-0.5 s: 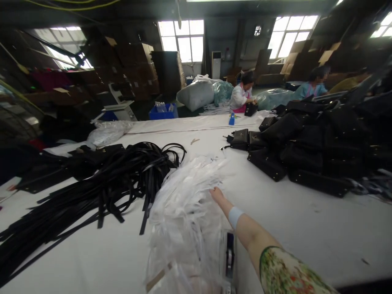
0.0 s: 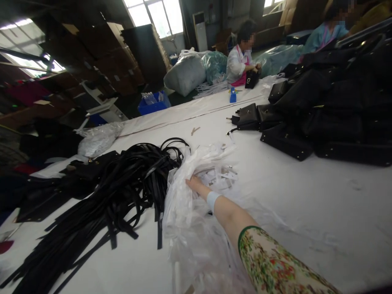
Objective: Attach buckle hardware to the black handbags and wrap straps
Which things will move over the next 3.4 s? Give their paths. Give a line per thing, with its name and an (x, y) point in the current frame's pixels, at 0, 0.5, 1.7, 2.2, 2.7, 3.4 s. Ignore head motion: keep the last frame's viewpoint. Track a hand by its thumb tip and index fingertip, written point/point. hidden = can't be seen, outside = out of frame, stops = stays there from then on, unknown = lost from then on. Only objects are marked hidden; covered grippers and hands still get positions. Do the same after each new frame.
pile of translucent white plastic sleeves: (193, 196) (193, 192) (195, 194) (203, 192) (204, 204) (204, 204)
bunch of brown and white paper strips: (224, 174) (224, 174) (224, 174) (219, 173) (245, 178) (196, 280)
right hand: (184, 180)/(186, 176) (197, 179)/(198, 179) (204, 184)/(207, 183) (219, 178)/(223, 176) (241, 174)/(249, 168) (195, 253)/(202, 241)

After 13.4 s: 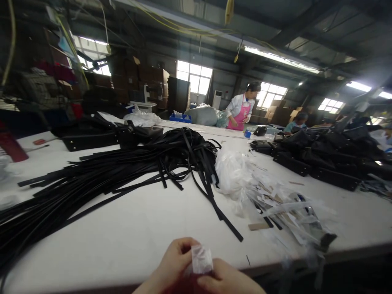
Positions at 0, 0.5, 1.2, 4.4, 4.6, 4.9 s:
long clear plastic sleeve: (202, 260) (178, 262) (197, 269) hidden hidden (215, 266)
black leather strap: (213, 203) (215, 214) (235, 226) (249, 251) (257, 238) (243, 244)
left hand: (206, 251)/(201, 257) (180, 257)/(174, 261) (203, 262)/(198, 269) unknown
right hand: (203, 260)/(197, 258) (223, 226)/(223, 224) (233, 239)/(230, 237) (247, 229)/(232, 222) (251, 225)/(237, 211) (241, 221)/(226, 216)

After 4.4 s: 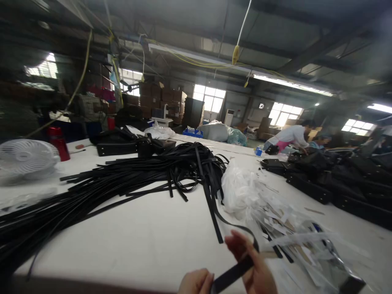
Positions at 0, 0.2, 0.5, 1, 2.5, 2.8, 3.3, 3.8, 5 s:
long clear plastic sleeve: hidden hidden (210, 284) (206, 267) (222, 227) (215, 238) (227, 232) (233, 235) outside
black leather strap: (242, 265) (251, 254) (238, 260) (243, 241) (244, 189) (240, 190) (252, 179) (253, 193) outside
right hand: (245, 246)/(231, 238) (249, 243)/(237, 228) (240, 237)/(225, 232) (242, 223)/(228, 234) (246, 162)/(227, 172) (248, 169)/(225, 181) (259, 149)/(237, 158) (275, 142)/(248, 152) outside

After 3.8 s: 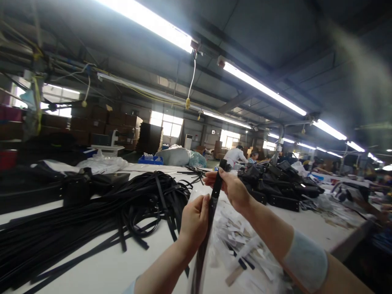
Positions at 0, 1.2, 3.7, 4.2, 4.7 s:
long clear plastic sleeve: (202, 257) outside (217, 271) (223, 289) outside
black leather strap: (211, 212) outside (217, 271) (223, 289) outside
left hand: (208, 194)/(208, 211) outside (220, 259)/(226, 269) unknown
right hand: (219, 171)/(204, 179) (309, 281)/(304, 276) unknown

